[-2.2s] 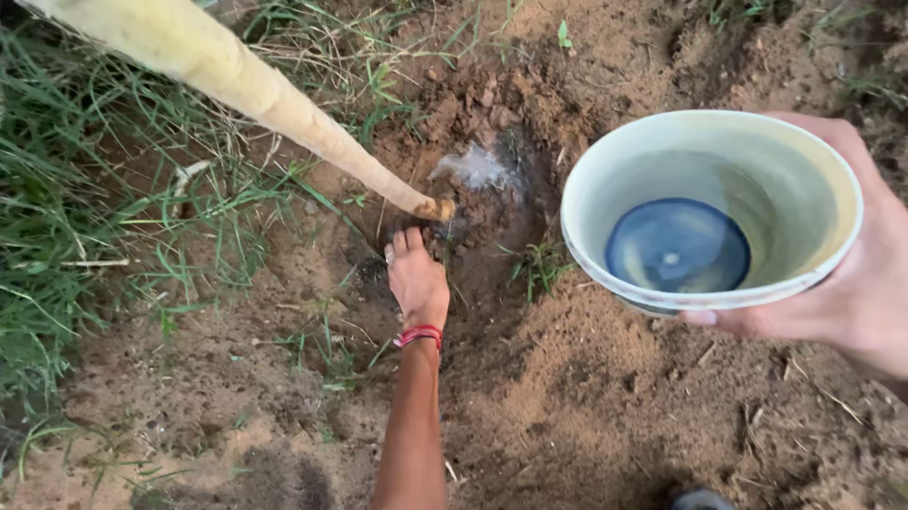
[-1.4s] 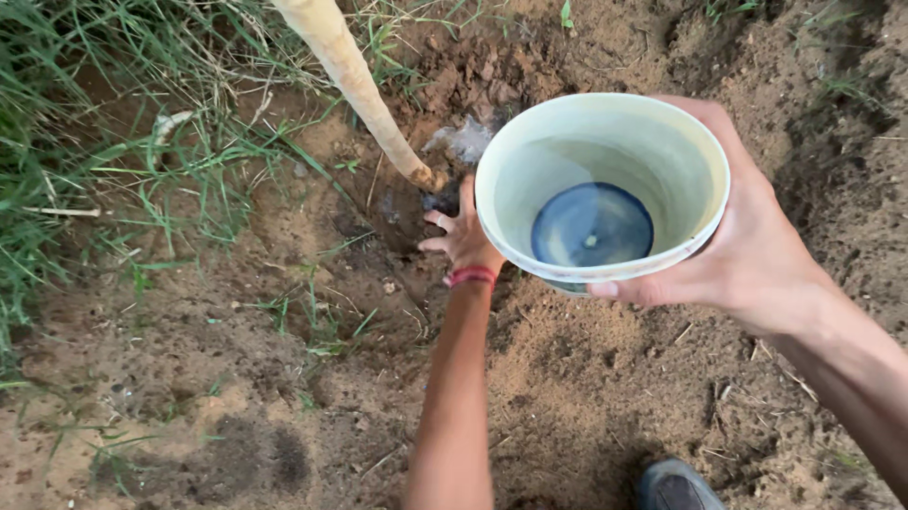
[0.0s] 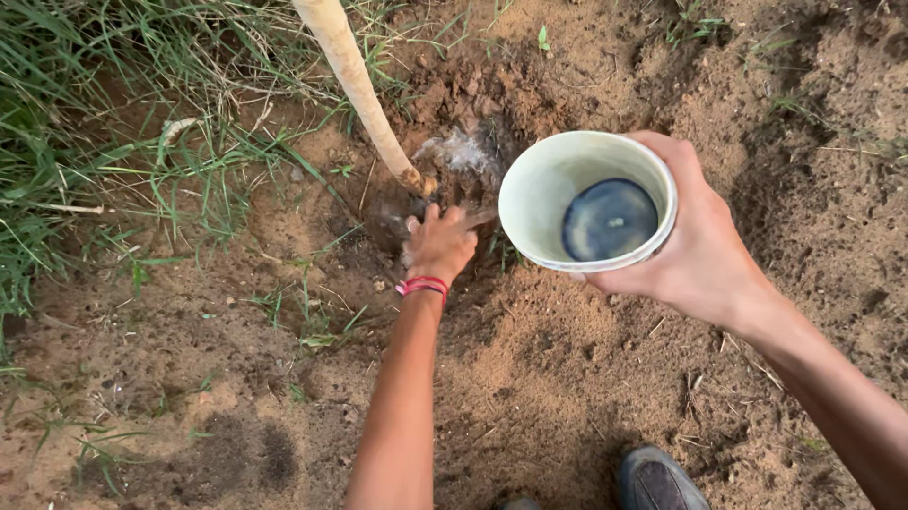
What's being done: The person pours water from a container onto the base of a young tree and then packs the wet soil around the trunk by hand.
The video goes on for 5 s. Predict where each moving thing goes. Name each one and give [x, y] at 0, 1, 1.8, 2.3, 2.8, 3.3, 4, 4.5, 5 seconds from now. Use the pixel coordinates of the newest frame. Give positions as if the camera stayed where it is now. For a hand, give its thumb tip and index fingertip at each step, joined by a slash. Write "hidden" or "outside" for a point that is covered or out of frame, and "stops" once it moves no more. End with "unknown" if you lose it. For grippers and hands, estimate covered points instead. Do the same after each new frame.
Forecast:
white plastic tub with blue bottom: [589, 203] [596, 204] [598, 194] [619, 181] [634, 188] [644, 181] [640, 201] [579, 214] [582, 212]
left hand: [478, 238]/[462, 226] [379, 186]/[369, 163] [384, 178]/[355, 139] [384, 211]/[361, 185] [446, 233]/[428, 239] [517, 194]/[504, 180] [478, 258]/[471, 252] [426, 271]/[419, 246] [443, 252]/[416, 246]
right hand: [584, 281]/[621, 144] [596, 284]/[627, 142] [600, 270]/[626, 136] [609, 259]/[654, 121] [625, 270]/[667, 132] [636, 263]/[683, 125] [633, 282]/[676, 142] [586, 294]/[605, 152] [588, 295]/[605, 150]

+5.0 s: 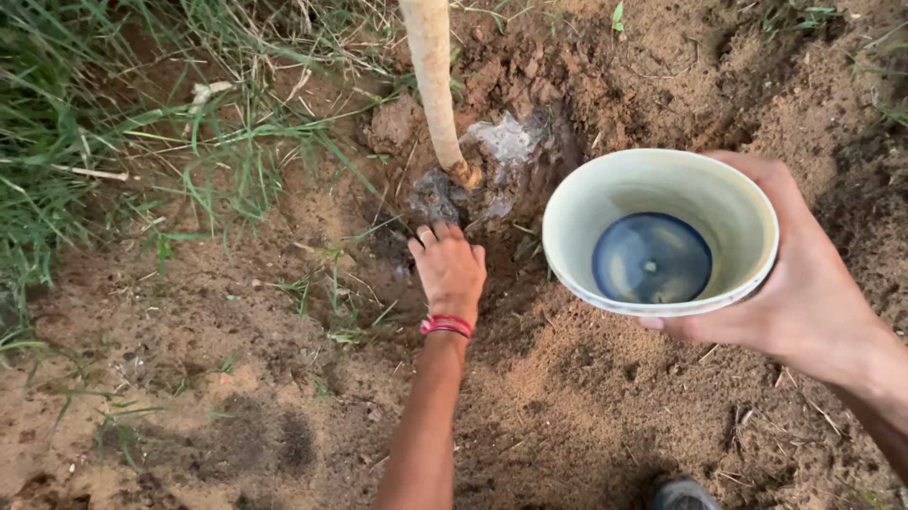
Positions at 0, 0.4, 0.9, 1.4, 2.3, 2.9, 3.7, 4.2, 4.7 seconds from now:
white plastic tub with blue bottom: [660, 234] [665, 241] [686, 226] [693, 229] [683, 218] [670, 194] [687, 217] [677, 220] [693, 221]
left hand: [476, 245]/[448, 235] [489, 259]/[457, 257] [412, 192]/[412, 204] [371, 164]/[332, 122] [438, 170]/[470, 139] [472, 176]/[481, 144] [487, 230]/[465, 234] [479, 258]/[451, 254] [365, 218]/[361, 226]
right hand: [657, 329]/[698, 165] [662, 331]/[708, 172] [683, 319]/[729, 161] [690, 319]/[736, 163] [683, 305]/[732, 153] [665, 280]/[714, 127] [681, 304]/[727, 149] [675, 312]/[717, 152] [681, 307]/[732, 156]

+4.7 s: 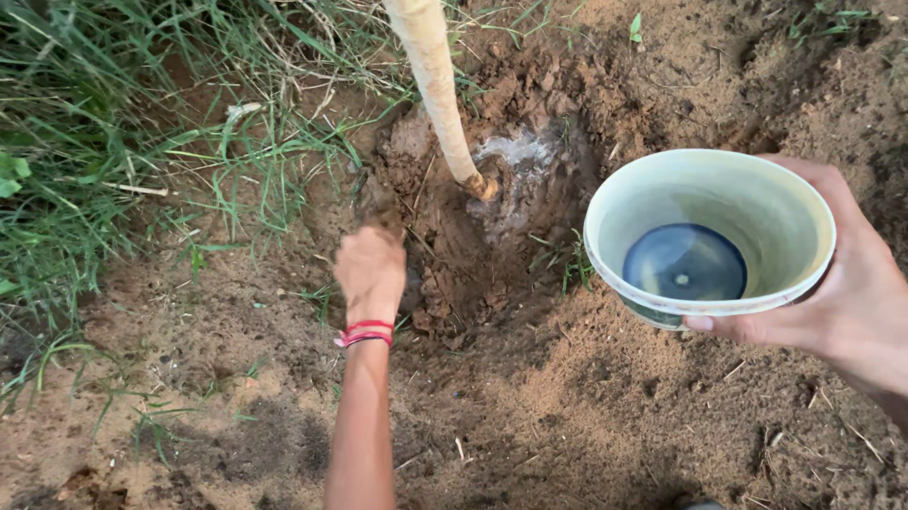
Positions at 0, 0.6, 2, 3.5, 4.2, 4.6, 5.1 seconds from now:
white plastic tub with blue bottom: [707, 237] [705, 237] [699, 264] [688, 272] [715, 268] stops
left hand: [384, 229]/[380, 237] [424, 237]/[396, 205] [329, 215]/[331, 212] [423, 278]/[446, 248] [397, 266]/[402, 260] [373, 285]/[383, 275] [388, 251]/[391, 235]
right hand: [694, 324]/[747, 170] [704, 333]/[749, 171] [688, 358]/[744, 191] [688, 369]/[733, 196] [713, 371]/[772, 192] stops

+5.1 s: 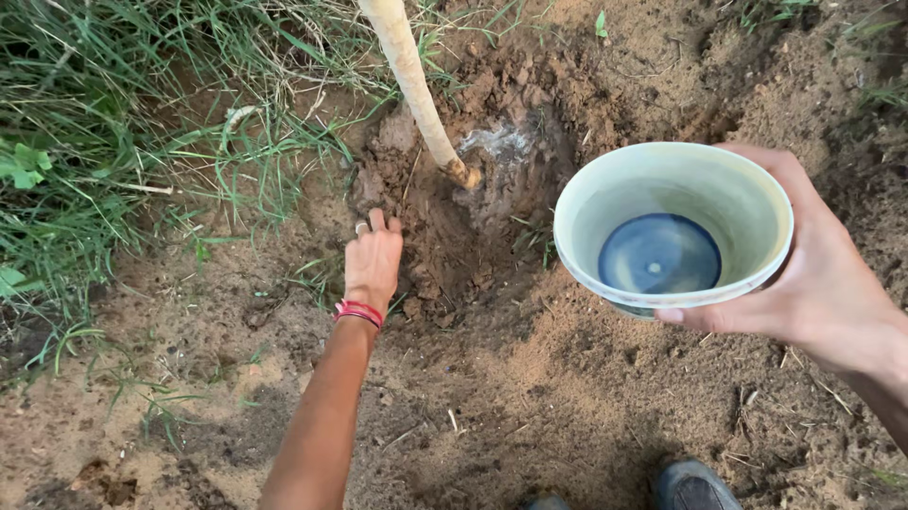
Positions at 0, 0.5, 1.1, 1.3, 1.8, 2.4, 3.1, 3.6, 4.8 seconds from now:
white plastic tub with blue bottom: [672, 228] [671, 227] [715, 217] [730, 196] [640, 131] [668, 110] [682, 157] [668, 164] [628, 178]
left hand: [384, 245]/[387, 229] [267, 256]/[260, 271] [477, 237]/[479, 228] [519, 168]/[519, 148] [487, 156]/[496, 148] [530, 163]/[510, 141] [519, 215]/[508, 212] [505, 208]/[478, 190] [432, 240]/[427, 246]
right hand: [671, 320]/[716, 155] [671, 315]/[714, 152] [709, 312]/[757, 143] [720, 288]/[779, 123] [629, 205]/[687, 60] [642, 197]/[722, 49] [665, 235]/[736, 95] [653, 242]/[715, 101] [623, 264]/[664, 115]

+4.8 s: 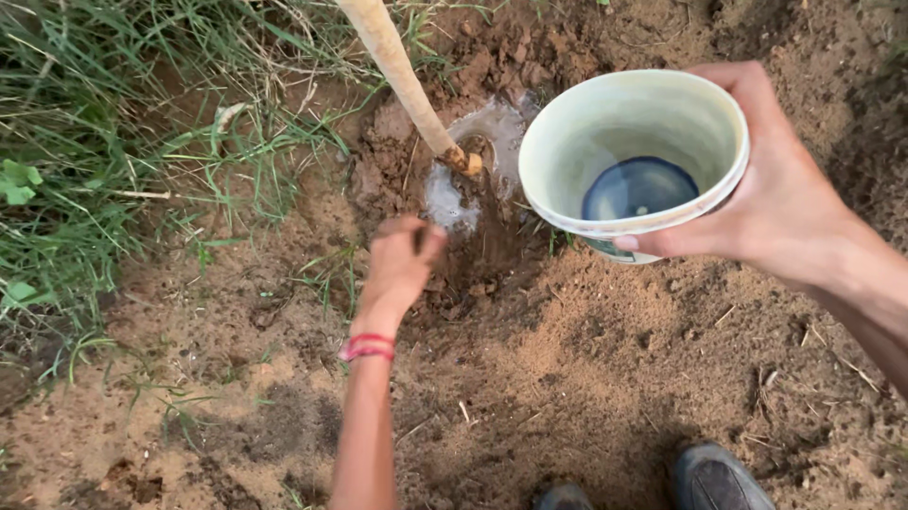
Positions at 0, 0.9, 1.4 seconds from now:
white plastic tub with blue bottom: [634, 160] [618, 179] [621, 186]
left hand: [436, 231]/[431, 237] [426, 243]/[389, 218] [448, 272]/[415, 245]
right hand: [632, 251]/[671, 90] [623, 272]/[656, 111] [621, 278]/[659, 115]

